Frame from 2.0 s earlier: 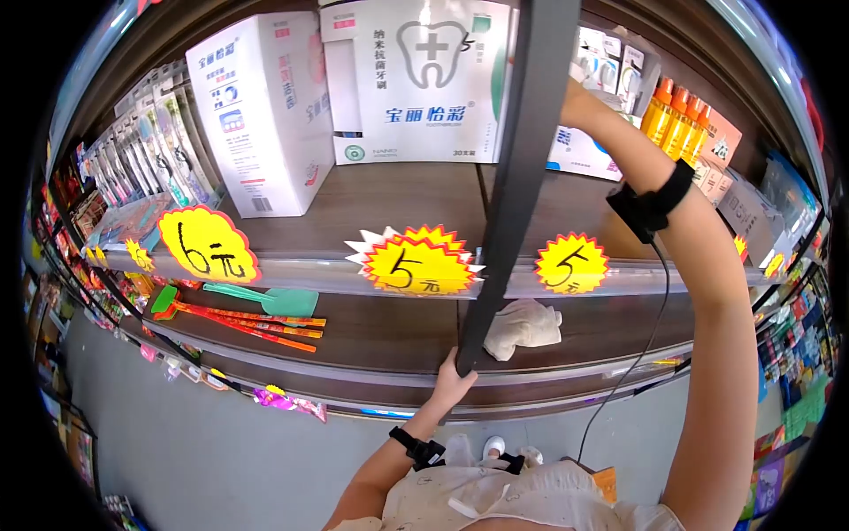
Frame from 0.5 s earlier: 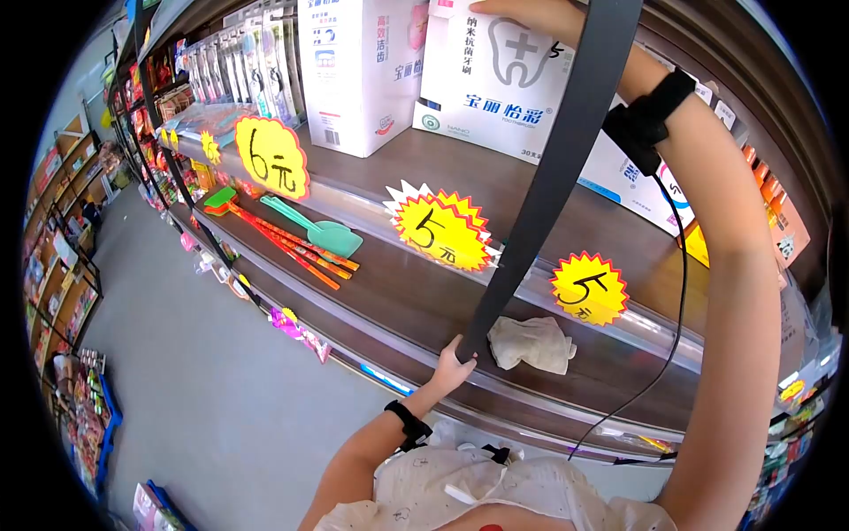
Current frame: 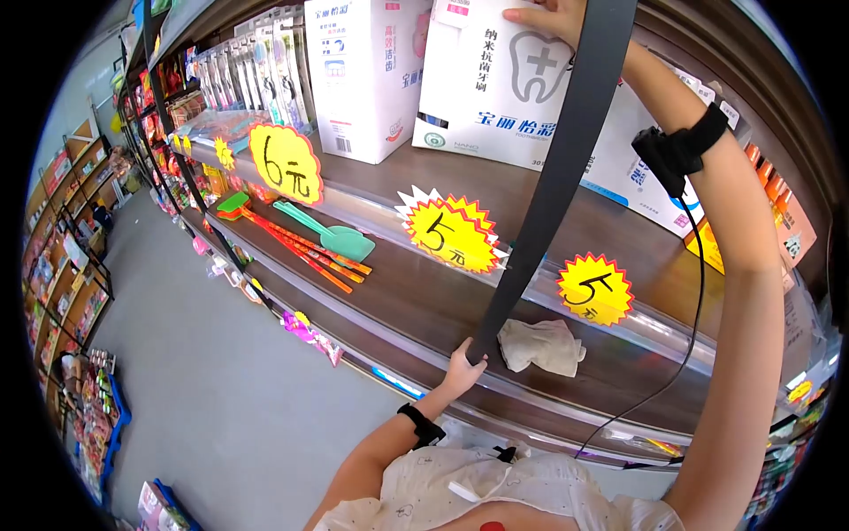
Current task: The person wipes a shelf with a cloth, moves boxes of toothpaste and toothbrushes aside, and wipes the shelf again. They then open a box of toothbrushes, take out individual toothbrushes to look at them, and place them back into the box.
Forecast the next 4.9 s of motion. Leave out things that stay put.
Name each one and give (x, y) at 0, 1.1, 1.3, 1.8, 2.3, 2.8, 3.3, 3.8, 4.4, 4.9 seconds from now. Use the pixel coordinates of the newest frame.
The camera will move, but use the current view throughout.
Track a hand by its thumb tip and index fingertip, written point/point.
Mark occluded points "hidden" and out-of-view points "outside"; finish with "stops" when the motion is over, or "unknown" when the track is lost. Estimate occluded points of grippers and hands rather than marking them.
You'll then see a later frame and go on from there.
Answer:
white toothbrush box with tooth logo: (507, 82) (500, 86) (517, 91) (518, 96) (650, 176) (772, 271) (693, 478) (692, 465) (603, 468) (595, 467)
left hand: (484, 358)/(481, 349) (530, 12)/outside (497, 5)/(490, 3) outside (579, 195)/(544, 110) (592, 185)/(578, 164) (601, 238)/(591, 227) (628, 314)/(638, 272) (599, 480)/(612, 464) (587, 470)/(587, 450)
right hand: (506, 20)/(517, 14) (614, 119)/(620, 77) (613, 122)/(622, 72) (609, 108)/(633, 61) (745, 187)/(742, 138) unknown

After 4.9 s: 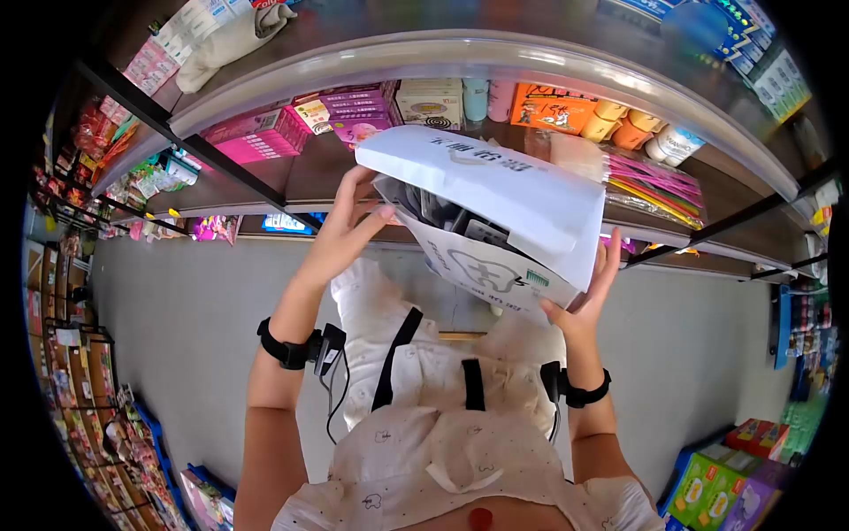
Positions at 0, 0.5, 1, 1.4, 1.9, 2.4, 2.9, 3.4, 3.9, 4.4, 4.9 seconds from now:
white toothbrush box with tooth logo: (484, 223) (449, 163) (464, 159) (453, 169) (451, 182) (453, 185) (450, 177) (438, 168) (443, 165) (426, 164) (426, 164)
packaged green toothbrush: hidden hidden hidden hidden hidden hidden hidden hidden (442, 150) (539, 167) (521, 147)
left hand: (393, 208)/(376, 159) (390, 152)/(358, 97) (398, 106)/(378, 87) (347, 146)/(345, 136) (360, 180)/(363, 162) (359, 184)/(351, 163) (381, 125)/(381, 115) (385, 111)/(391, 119) (373, 130)/(357, 111) (463, 218)/(469, 174) (501, 229)/(511, 204)
right hand: (538, 297)/(612, 226) (496, 208)/(536, 148) (512, 160)/(545, 113) (516, 145)/(547, 105) (527, 160)/(547, 119) (572, 174)/(561, 153) (548, 169)/(540, 159) (483, 136)/(485, 129) (459, 128)/(458, 124) (654, 154)/(643, 136) (590, 167)/(610, 127)

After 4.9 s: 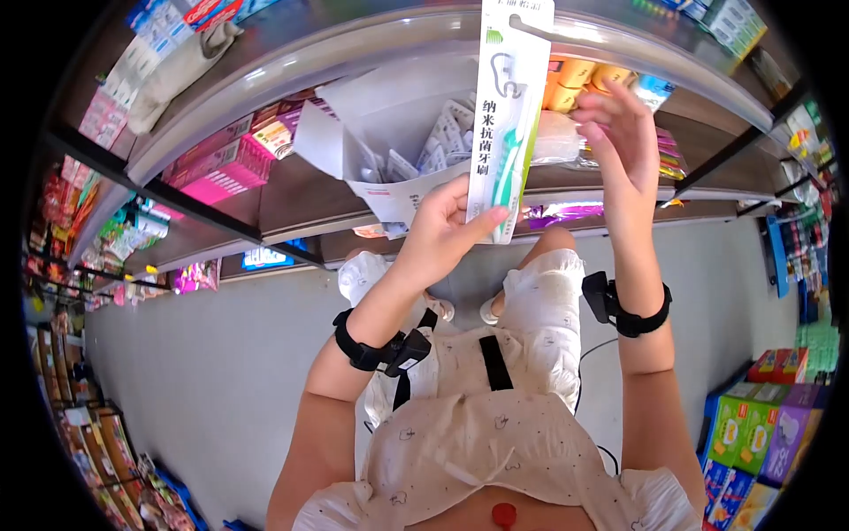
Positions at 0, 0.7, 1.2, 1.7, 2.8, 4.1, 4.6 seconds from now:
packaged green toothbrush: (508, 119) (471, 119) (500, 151) (444, 145) (442, 206) (465, 225) (400, 207)
left hand: (505, 210)/(508, 182) (485, 210)/(480, 181) (481, 259)/(483, 223) (459, 270)/(456, 241) (448, 292)/(438, 282) (465, 306)/(471, 275) (447, 291)/(446, 262)
right hand: (588, 125)/(600, 82) (508, 189)/(506, 180) (521, 126)/(519, 122) (460, 176)/(450, 178) (453, 168)/(458, 156) (466, 264)/(467, 218) (465, 147)/(471, 135)

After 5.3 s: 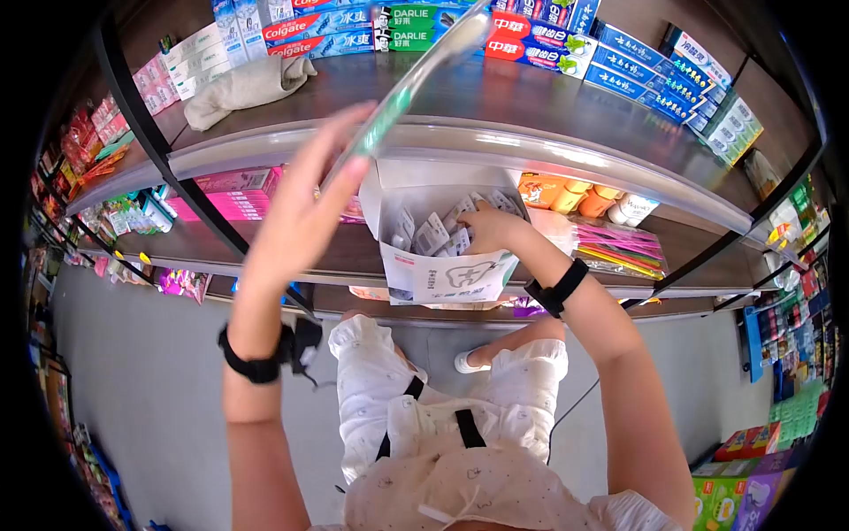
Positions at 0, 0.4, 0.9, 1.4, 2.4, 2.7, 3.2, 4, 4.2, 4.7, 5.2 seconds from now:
packaged green toothbrush: (405, 96) (445, 62) hidden hidden hidden hidden hidden hidden hidden hidden hidden
left hand: (365, 164)/(362, 126) (408, 75)/(401, 58) (409, 97)/(401, 72) (426, 272)/(419, 265) (410, 272)/(415, 256) (414, 262)/(416, 252) (415, 257)/(415, 248) (425, 285)/(427, 257) (436, 276)/(439, 245) (417, 274)/(417, 261) (447, 291)/(443, 267)
right hand: (464, 258)/(458, 215) (475, 257)/(466, 228) (461, 245)/(461, 216) (468, 235)/(498, 227) (423, 242)/(456, 184) (432, 234)/(453, 189) (424, 225)/(447, 186) (429, 230)/(435, 194) (447, 240)/(439, 194) (476, 233)/(464, 208) (514, 258)/(515, 223)

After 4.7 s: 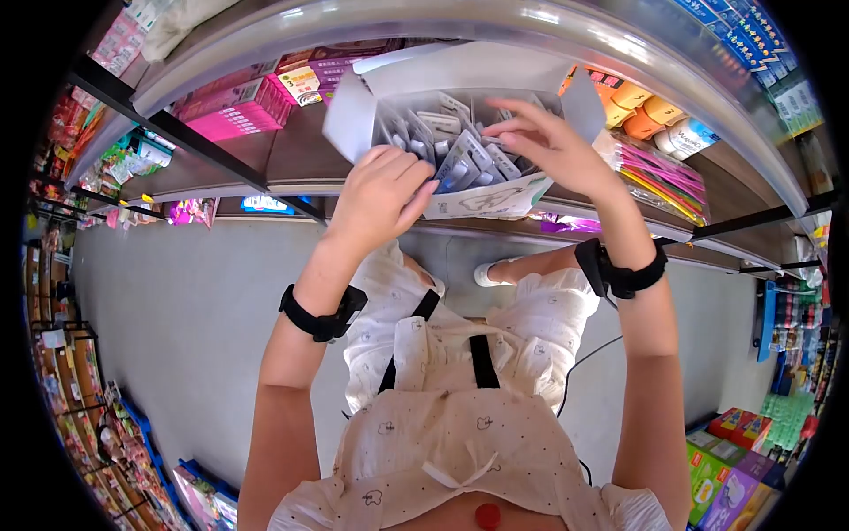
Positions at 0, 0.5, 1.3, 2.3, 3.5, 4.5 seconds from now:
white toothbrush box with tooth logo: (464, 139) (477, 157) (467, 175) (473, 153) (466, 153) (471, 143)
bunch of packaged toothbrushes: hidden hidden hidden hidden (456, 144) (495, 139)
left hand: (427, 188)/(426, 172) (465, 212)/(460, 180) (437, 257)/(439, 241) (448, 234)/(442, 216) (431, 119)/(406, 95) (399, 68)/(406, 82)
right hand: (507, 139)/(492, 105) (554, 177)/(558, 132) (535, 125)/(531, 95) (503, 176)/(504, 128) (452, 154)/(459, 114) (516, 132)/(530, 114)

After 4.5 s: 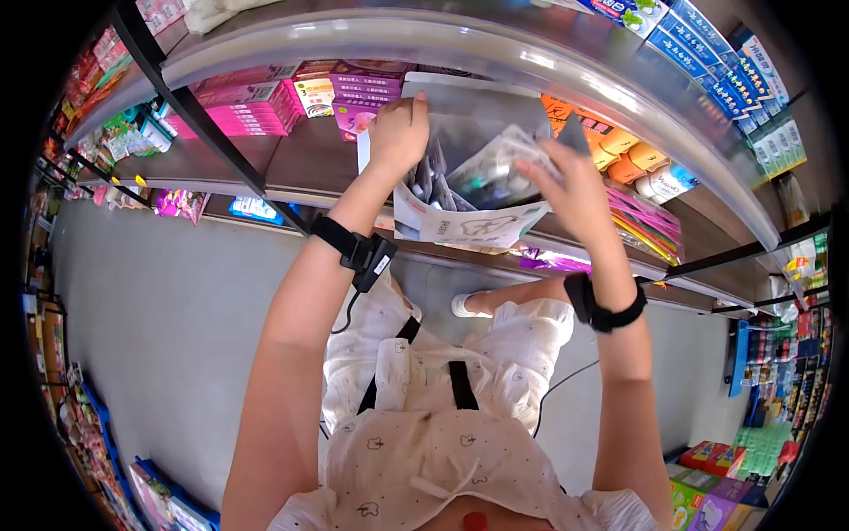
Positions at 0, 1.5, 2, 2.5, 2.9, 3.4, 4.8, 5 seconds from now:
bunch of packaged toothbrushes: (497, 170) (641, 19) (640, 31) (627, 28) stops
bunch of packaged toothbrushes: hidden (436, 164) (436, 164) (436, 164) (427, 163) (427, 154) (443, 163) (470, 158)
left hand: (423, 93)/(423, 108) (422, 115)/(421, 103) (417, 115)/(421, 104) (405, 102)/(414, 102) (393, 97)/(413, 105) stops
right hand: (522, 163)/(534, 150) (715, 56)/(709, 58) (710, 58)/(711, 68) (506, 173)/(517, 116) (412, 170)/(460, 121) (407, 158)/(441, 116) (443, 150)/(467, 134) (492, 146)/(516, 122)

